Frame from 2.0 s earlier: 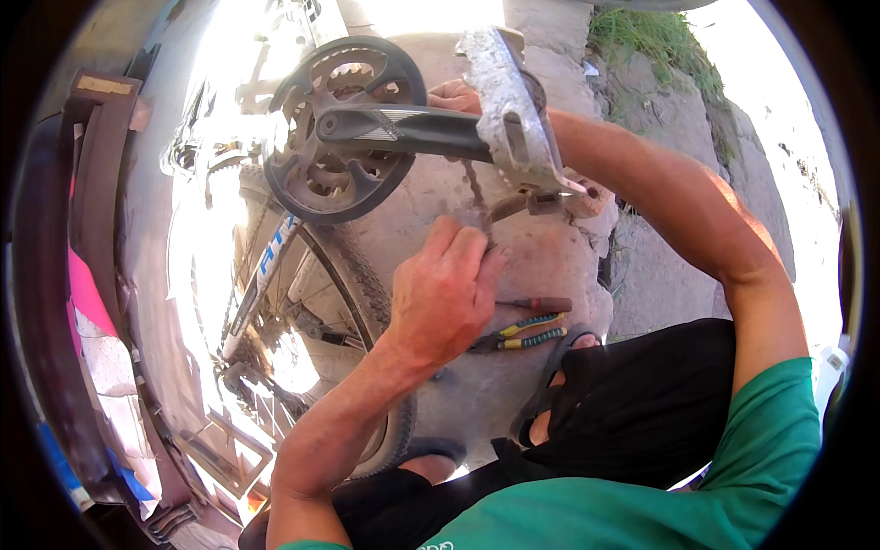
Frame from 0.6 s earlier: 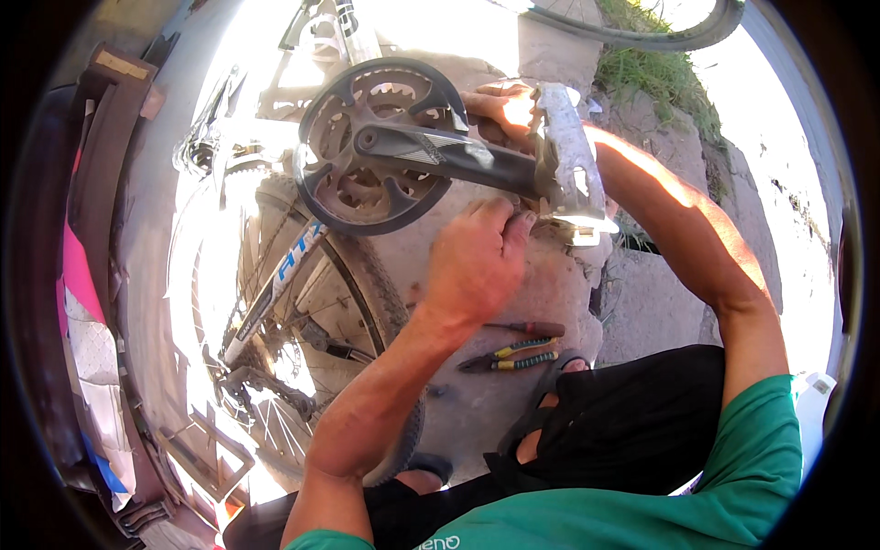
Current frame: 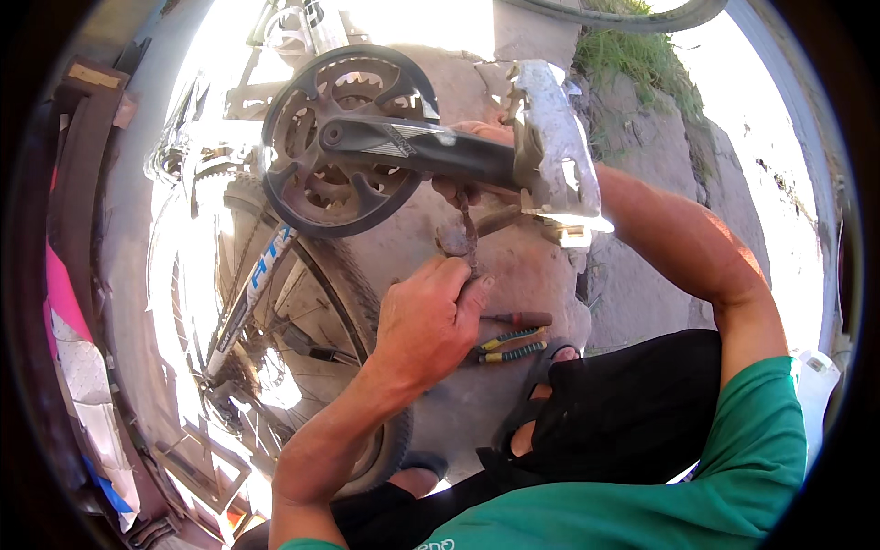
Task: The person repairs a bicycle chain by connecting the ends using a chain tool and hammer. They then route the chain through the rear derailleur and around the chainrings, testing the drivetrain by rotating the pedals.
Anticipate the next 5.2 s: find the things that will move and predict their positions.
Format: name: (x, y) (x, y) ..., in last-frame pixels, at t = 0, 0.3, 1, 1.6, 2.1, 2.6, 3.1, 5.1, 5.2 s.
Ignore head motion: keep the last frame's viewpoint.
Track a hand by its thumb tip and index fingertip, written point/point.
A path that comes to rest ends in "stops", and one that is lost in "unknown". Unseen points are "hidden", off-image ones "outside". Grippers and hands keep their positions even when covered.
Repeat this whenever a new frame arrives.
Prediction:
bicycle chain: (467, 227) (453, 247) (450, 252) (461, 244) (407, 322) (392, 304) (410, 300) (430, 274) (434, 271)
white Giant mountain bike: (275, 250) (275, 250) (275, 250) (275, 250) (275, 250) (275, 250) (275, 250) (292, 161) (290, 167)
left hand: (483, 284)/(464, 285) (472, 291)/(453, 295) (466, 290)/(451, 291) (467, 290)/(451, 286) (265, 302)/(264, 287) (239, 287)/(237, 278) (216, 271)/(221, 275) (232, 279)/(233, 266) (230, 284)/(230, 272)
right hand: (452, 191)/(438, 184) (448, 167)/(413, 164) (414, 185)/(414, 197) (434, 170)/(430, 196) (464, 156)/(455, 177) (465, 116)/(479, 142) (482, 146)/(475, 138) (456, 143)/(458, 172) (454, 144)/(457, 173)

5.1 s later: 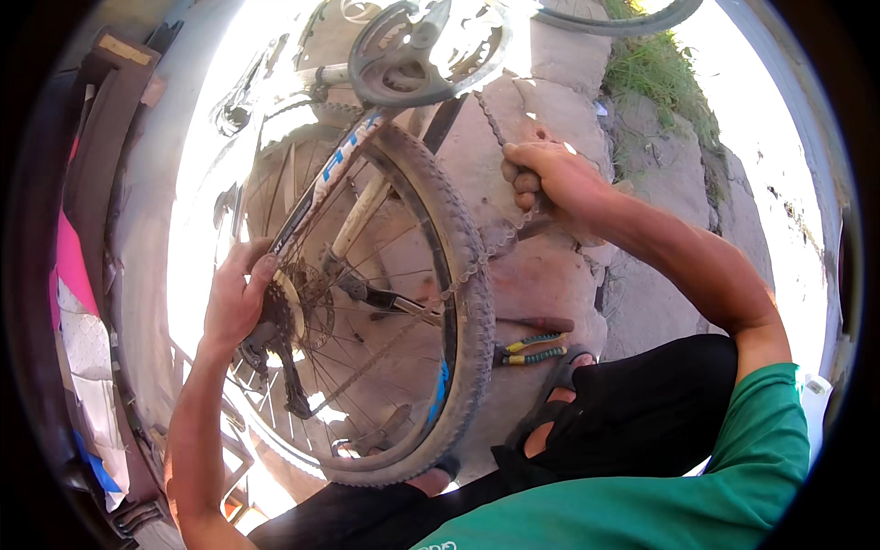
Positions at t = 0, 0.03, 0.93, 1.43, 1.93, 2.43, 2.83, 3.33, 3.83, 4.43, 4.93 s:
bicycle chain: (474, 268) (479, 265) (474, 271) (456, 255) (444, 244) (440, 221) (423, 225) (404, 228) (378, 197) (329, 245) (318, 230)
white Giant mountain bike: (351, 144) (348, 150) (367, 137) (366, 138) (355, 144) (362, 143) (366, 144) (375, 138) (380, 135) (387, 122) (381, 134)
left hand: (272, 254)/(272, 243) (269, 259)/(268, 248) (254, 386)/(262, 391) (263, 391)/(262, 382) (264, 398)/(262, 388) (265, 389)/(274, 379) (264, 376)/(261, 366) (258, 369)/(258, 357) (256, 363)/(260, 347) (257, 367)/(259, 349) (262, 364)/(264, 352)
right hand: (510, 147)/(510, 175) (508, 148)/(508, 175) (500, 142)/(504, 166) (484, 141)/(481, 168) (478, 148)/(466, 177) (469, 146)/(456, 177) (456, 141)/(443, 169) (450, 133)/(436, 157) (448, 129)/(442, 154) (263, 237)/(281, 214) (270, 253)/(282, 240)

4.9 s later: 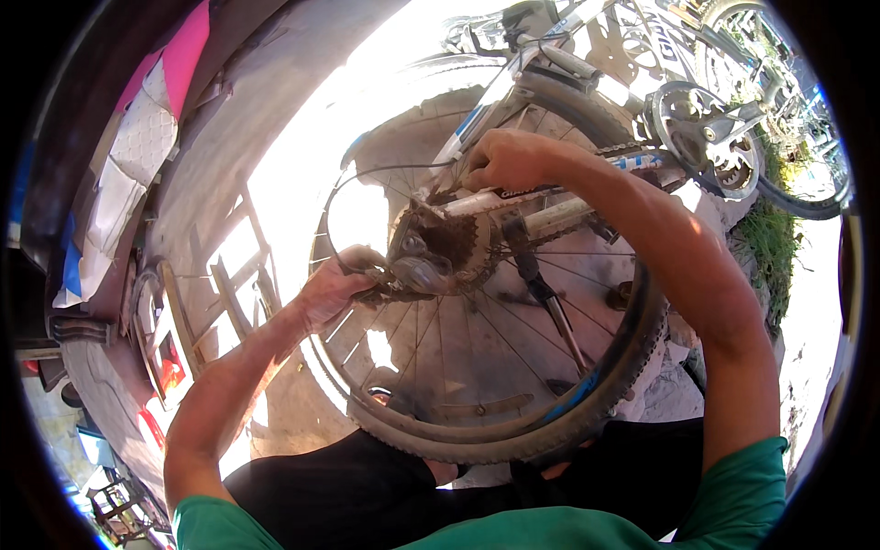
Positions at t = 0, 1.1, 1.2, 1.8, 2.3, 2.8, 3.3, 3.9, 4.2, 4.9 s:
bicycle chain: (529, 195) (453, 184) (457, 187) (444, 180) (463, 166) (563, 224) (595, 281) (604, 276) (613, 247) (611, 255)
white Giant mountain bike: (626, 162) (629, 162) (631, 164) (627, 166) (609, 161) (601, 158) (602, 156) (626, 165) stops
left hand: (377, 276)/(383, 266) (429, 356)/(438, 360) (438, 350)/(446, 364) (468, 334)/(472, 360) (399, 324)/(398, 344) (380, 305)/(391, 313) (376, 287)/(387, 276) (360, 174)/(358, 166) (503, 159)/(495, 147) (525, 150)/(513, 166)
right hand: (473, 182)/(481, 178) (463, 174)/(475, 171) (466, 176)/(481, 176) (455, 167)/(465, 162) (480, 173)/(492, 161) (594, 227)/(595, 217) (620, 287)/(624, 277) (623, 285)/(632, 266) (659, 258)/(669, 240) (656, 254)/(668, 241)

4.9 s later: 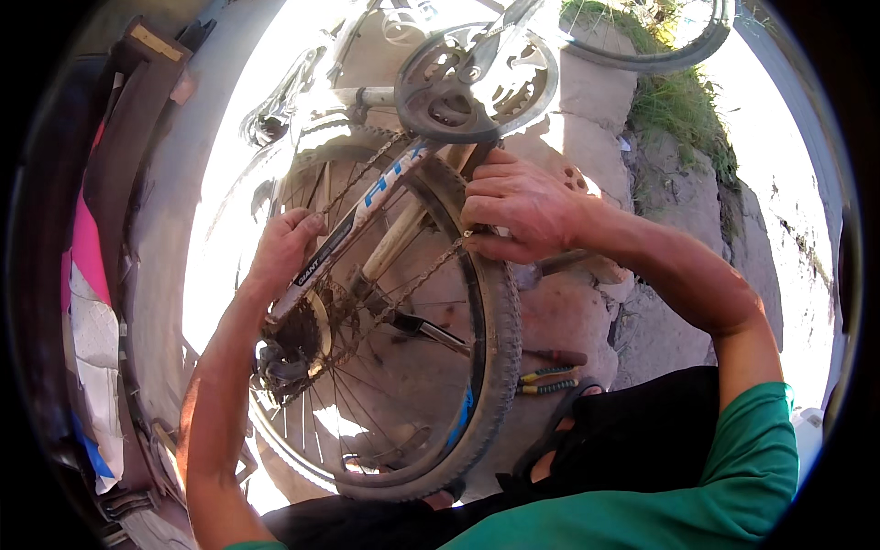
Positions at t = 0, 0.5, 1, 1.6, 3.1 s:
bicycle chain: (440, 264) (431, 272) (415, 284) (448, 289) (459, 243)
left hand: (321, 218)/(323, 235) (329, 227)/(330, 241) (322, 236)/(326, 244) (317, 233)/(316, 237) (301, 228)/(308, 243)
right hand: (475, 240)/(483, 218) (473, 242)/(484, 219) (455, 242)/(483, 225) (485, 252)/(516, 234) (533, 122)/(530, 98)

